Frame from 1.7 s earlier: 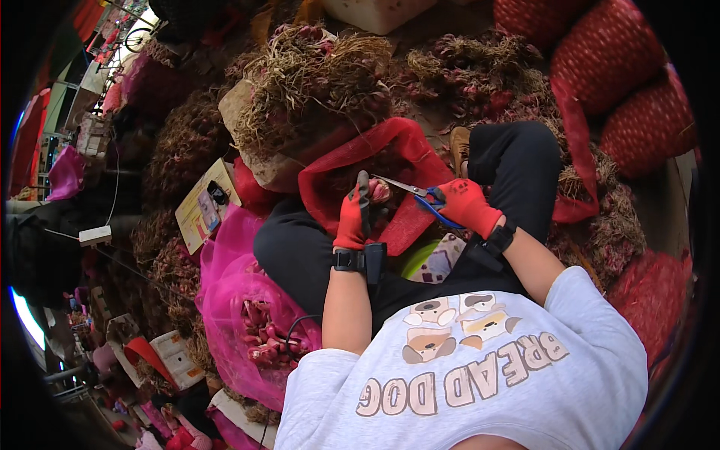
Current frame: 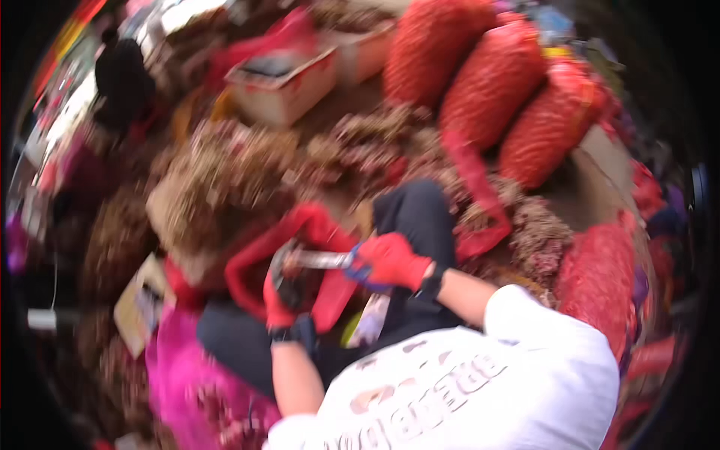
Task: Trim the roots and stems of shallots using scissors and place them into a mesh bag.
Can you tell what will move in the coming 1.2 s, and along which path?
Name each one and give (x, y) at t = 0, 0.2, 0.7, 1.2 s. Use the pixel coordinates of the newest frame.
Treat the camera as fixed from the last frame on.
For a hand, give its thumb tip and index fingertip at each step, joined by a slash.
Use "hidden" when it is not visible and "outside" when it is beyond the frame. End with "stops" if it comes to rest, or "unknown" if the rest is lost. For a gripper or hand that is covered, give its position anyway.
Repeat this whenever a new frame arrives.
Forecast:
small shallot cluster: (292, 265) (295, 268) (304, 276) (289, 258)
left hand: (290, 278)/(291, 255) (297, 266)/(299, 248) (289, 264)/(304, 254) (283, 258)/(278, 244)
right hand: (354, 271)/(363, 262) (357, 274)/(362, 258) (368, 274)/(367, 259) (343, 282)/(352, 274)

